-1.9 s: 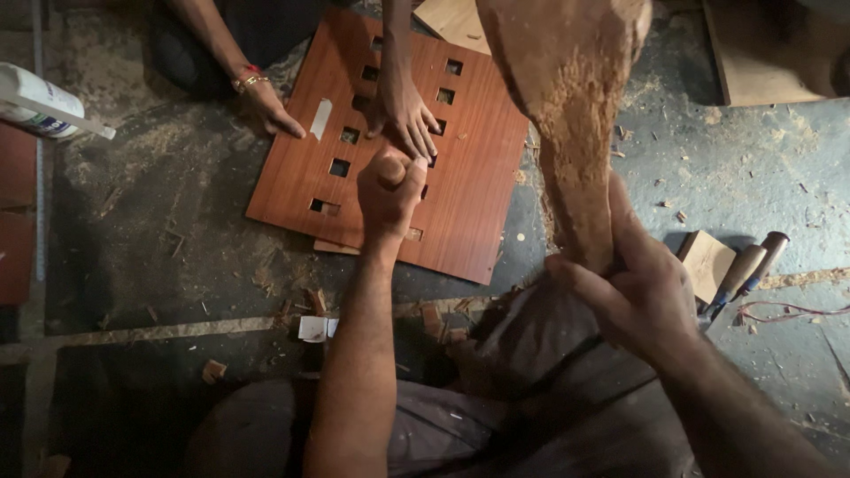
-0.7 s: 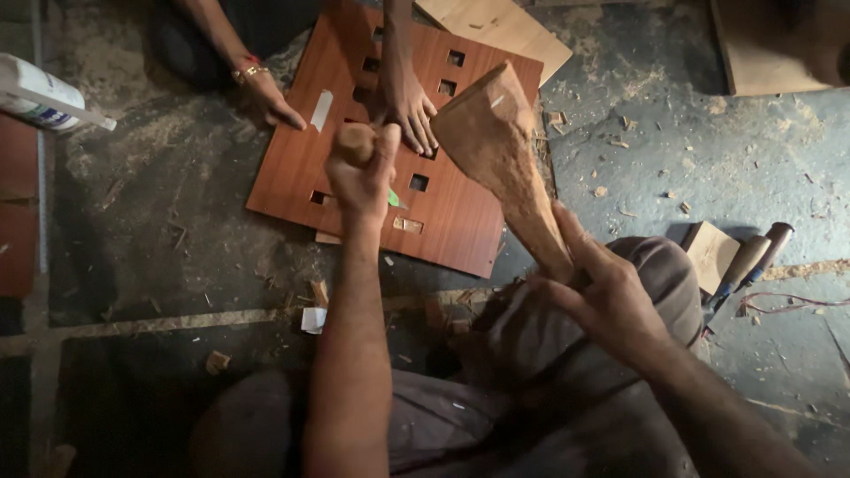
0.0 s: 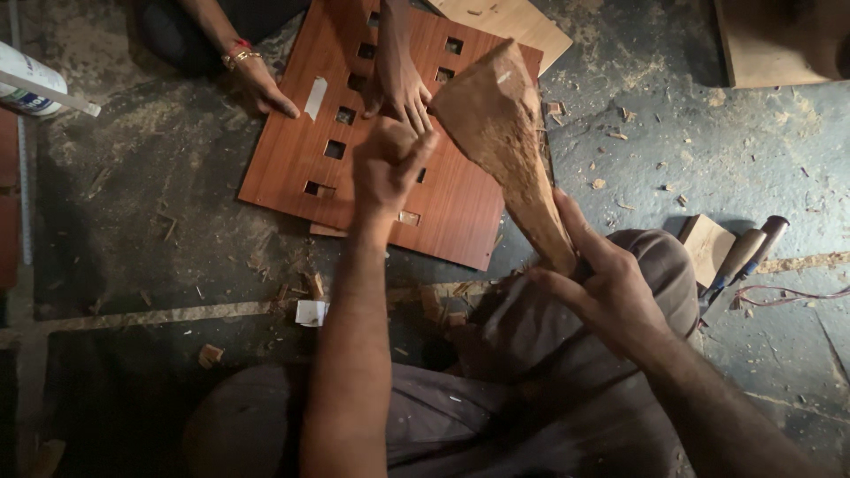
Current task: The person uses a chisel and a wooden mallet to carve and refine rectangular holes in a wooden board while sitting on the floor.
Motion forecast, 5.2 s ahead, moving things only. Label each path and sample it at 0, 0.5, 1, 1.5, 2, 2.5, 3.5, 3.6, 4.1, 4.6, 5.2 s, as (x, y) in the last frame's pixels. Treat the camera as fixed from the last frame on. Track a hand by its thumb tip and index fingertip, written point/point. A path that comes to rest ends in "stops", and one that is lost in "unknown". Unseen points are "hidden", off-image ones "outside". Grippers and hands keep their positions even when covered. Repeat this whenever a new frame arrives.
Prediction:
wooden mallet: (513, 157) (457, 131) (440, 161) (445, 160) (458, 167) (552, 207) (526, 144) (471, 132) (545, 116) (449, 162) (532, 378)
chisel with green-labelled blade: (392, 153) (386, 166) (383, 161) (381, 156) (378, 151) (350, 167) (383, 160) (381, 161) (368, 168) (417, 191) (473, 217)
left hand: (429, 130)/(405, 164) (412, 155)/(406, 160) (393, 153)/(378, 121) (405, 151)/(385, 124) (403, 143)/(392, 125) (331, 111)/(340, 138) (416, 149)/(402, 164) (409, 148)/(397, 162) (383, 130)/(378, 152) (390, 135)/(380, 149) (465, 143)/(461, 172)
right hand: (536, 279)/(567, 191) (496, 236)/(521, 154) (497, 226)/(476, 169) (497, 234)/(485, 170) (497, 258)/(503, 178) (538, 288)/(562, 216) (510, 265)/(566, 167) (489, 249)/(519, 164) (516, 239)/(570, 147) (479, 254)/(487, 183) (480, 286)/(485, 231)

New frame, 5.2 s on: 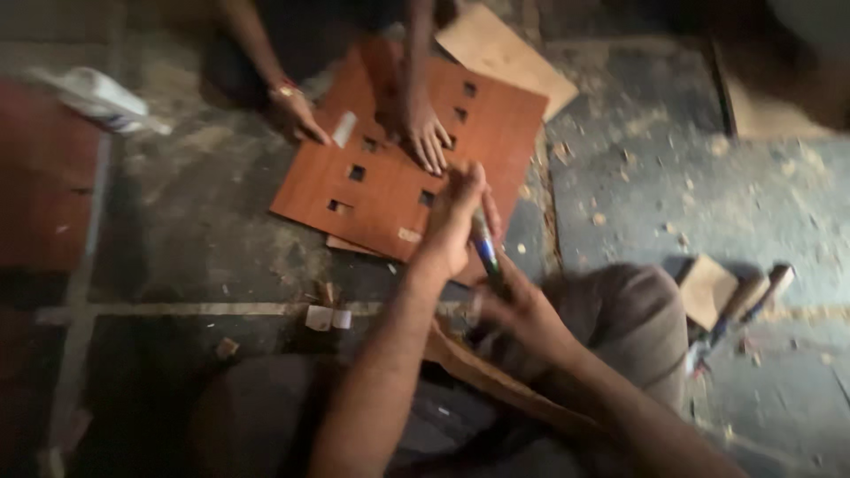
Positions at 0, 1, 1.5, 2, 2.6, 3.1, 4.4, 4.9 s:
reddish wooden board with square holes: (409, 159) (415, 165) (420, 177) (446, 157) (416, 117) (440, 90) (453, 95) (443, 111)
chisel with green-labelled blade: (483, 242) (532, 223) stops
left hand: (470, 171)/(468, 197) (400, 236)/(400, 225) (379, 228)/(387, 221) (369, 237)/(332, 238) (372, 147)/(312, 103) (237, 177)/(247, 171) (287, 198)/(284, 178) (287, 199)/(283, 183)
right hand: (484, 303)/(492, 253) (486, 250)/(479, 257) (470, 274)/(457, 267) (508, 254)/(493, 240) (535, 242)/(516, 217) (571, 215)/(544, 197) (578, 199)/(552, 197) (576, 199)/(551, 193)

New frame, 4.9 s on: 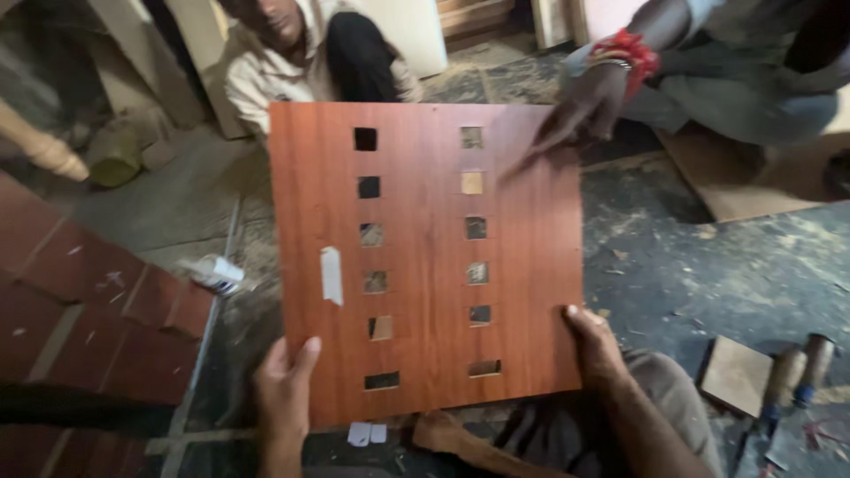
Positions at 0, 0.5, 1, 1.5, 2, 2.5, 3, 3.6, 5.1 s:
reddish wooden board with square holes: (432, 255) (435, 276) (384, 315) (287, 439) (378, 324) (402, 276) (413, 274) (423, 283) (432, 288)
chisel with green-labelled blade: (545, 338) (545, 338) (545, 338) (545, 338) (545, 338) (545, 338) (545, 338) (557, 353) (483, 427)
left hand: (311, 341)/(311, 329) (289, 282)/(297, 279) (450, 254)/(446, 236) outside (347, 406)/(342, 396) (382, 352)/(380, 340) (401, 356)/(407, 347) (408, 370)/(408, 363) (418, 357)/(389, 345)
right hand: (571, 309)/(550, 307) (586, 316)/(570, 318) (555, 366)/(533, 370) (549, 322)/(543, 324) (485, 385)/(478, 359) (473, 420)/(465, 380) (434, 451)/(425, 431) (550, 366)/(554, 353) (523, 434)/(521, 430)

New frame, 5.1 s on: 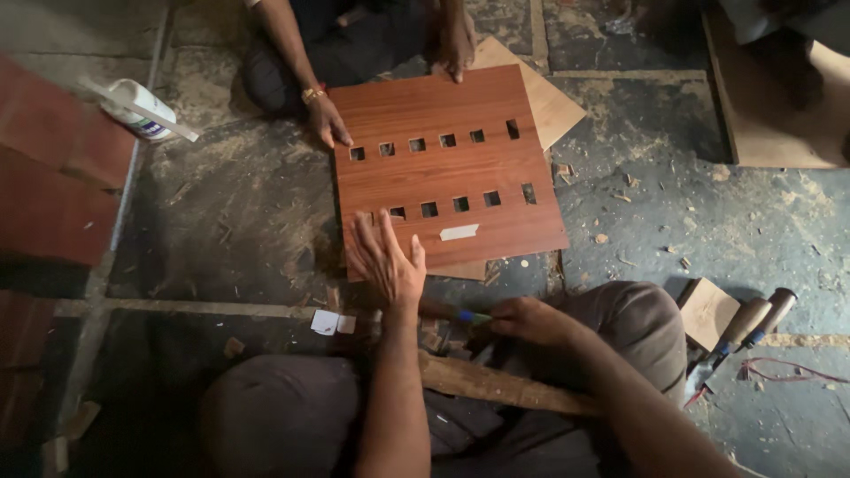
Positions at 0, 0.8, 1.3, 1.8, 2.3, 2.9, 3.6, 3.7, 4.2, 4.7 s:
reddish wooden board with square holes: (445, 170) (440, 166) (454, 193) stops
wooden mallet: (494, 384) (494, 384) (494, 384) (494, 384) (494, 384) (485, 398) (509, 419) (508, 417) (568, 369) (735, 302)
chisel with green-labelled blade: (465, 316) (457, 313) (482, 330) stops
chisel with light wooden handle: (728, 343) (728, 343) (728, 343) (754, 350) (740, 323) (430, 198) (432, 211) (433, 211) (450, 217) (439, 219)
chisel with dark wooden handle: (760, 329) (760, 329) (760, 329) (789, 343) (769, 332) stops
left hand: (409, 240)/(379, 222) (407, 258)/(387, 242) (406, 258)/(400, 254) (420, 255)/(416, 251) (577, 299)/(570, 279) (458, 178)/(445, 183) (458, 199)/(439, 217) (460, 199)/(443, 216) (472, 206)/(455, 217) (466, 208)/(453, 221)
right hand: (496, 328)/(494, 324) (491, 314)/(491, 306) (735, 322)/(755, 304) (715, 383)/(738, 382) (718, 366)/(705, 365) (507, 422)/(510, 369) (524, 426)/(520, 398) (520, 429)/(514, 390) (609, 418)/(624, 408) (677, 337)/(663, 303)

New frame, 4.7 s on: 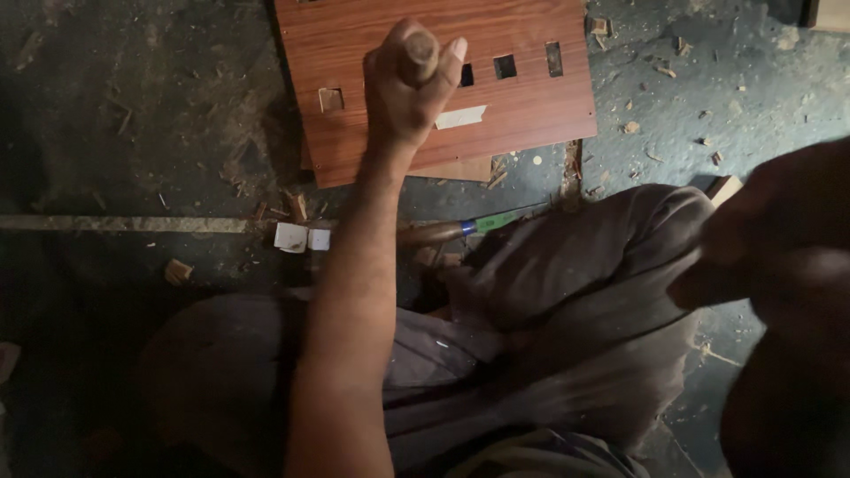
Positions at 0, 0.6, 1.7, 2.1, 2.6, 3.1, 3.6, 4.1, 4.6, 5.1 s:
wooden mallet: (797, 212) (515, 90) (605, 179) (806, 173) (599, 128) (721, 192) (729, 197) (738, 195) (743, 185) (785, 119)
chisel with light wooden handle: (418, 64) hidden (420, 67) (442, 89) (428, 74) (392, 23) (399, 10) (402, 23) (404, 25) (403, 32)
left hand: (462, 48)/(440, 69) (467, 70)/(444, 73) (463, 51)/(438, 71) (478, 76)/(452, 91) (477, 62)/(457, 68) outside outside outside/(413, 12) outside/(424, 13) outside
right hand: (719, 253)/(703, 206) (553, 171)/(577, 75) (587, 278)/(609, 212) (656, 243)/(688, 222) (585, 243)/(633, 167) (679, 268)/(682, 250) (693, 270)/(692, 257) (703, 275)/(696, 270) (703, 268)/(704, 258) (707, 195)/(728, 160)

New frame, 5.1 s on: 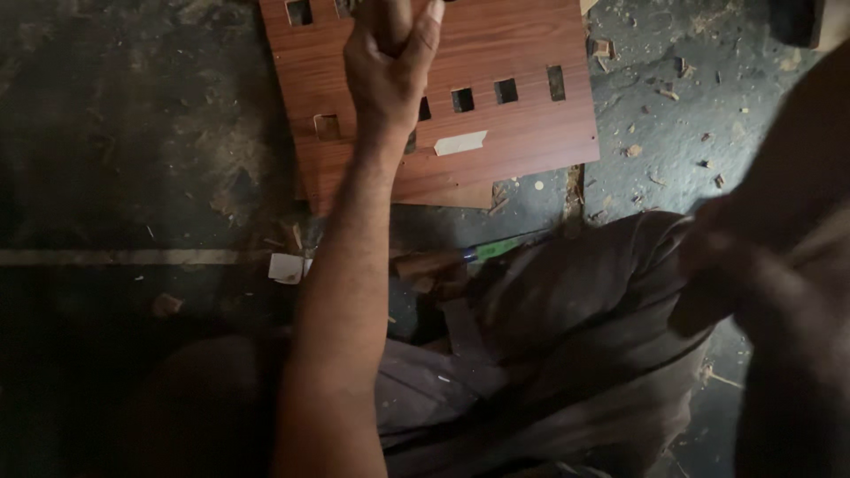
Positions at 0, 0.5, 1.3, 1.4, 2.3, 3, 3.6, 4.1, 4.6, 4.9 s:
wooden mallet: (790, 173) (502, 28) (665, 136) (665, 136) outside (547, 305) (667, 447) stops
chisel with light wooden handle: (398, 60) (404, 44) (397, 60) (397, 60) (414, 54) (394, 37) (403, 60) (393, 213) (355, 181) (318, 150)
left hand: (431, 14)/(419, 27) (436, 13)/(425, 13) outside/(411, 18) (421, 1)/(413, 16) (453, 18)/(438, 16) outside (449, 80)/(406, 25) (367, 177)/(360, 156) (374, 181)/(368, 157) (353, 164)/(330, 143)
right hand: (710, 245)/(730, 208) (563, 105)/(552, 5) (623, 257)/(648, 196) (623, 256)/(648, 194) (673, 187)/(719, 121) (550, 366)/(550, 347) (532, 236)/(533, 207) (468, 207)/(462, 192) (482, 180)/(468, 168) (463, 207)/(455, 186)

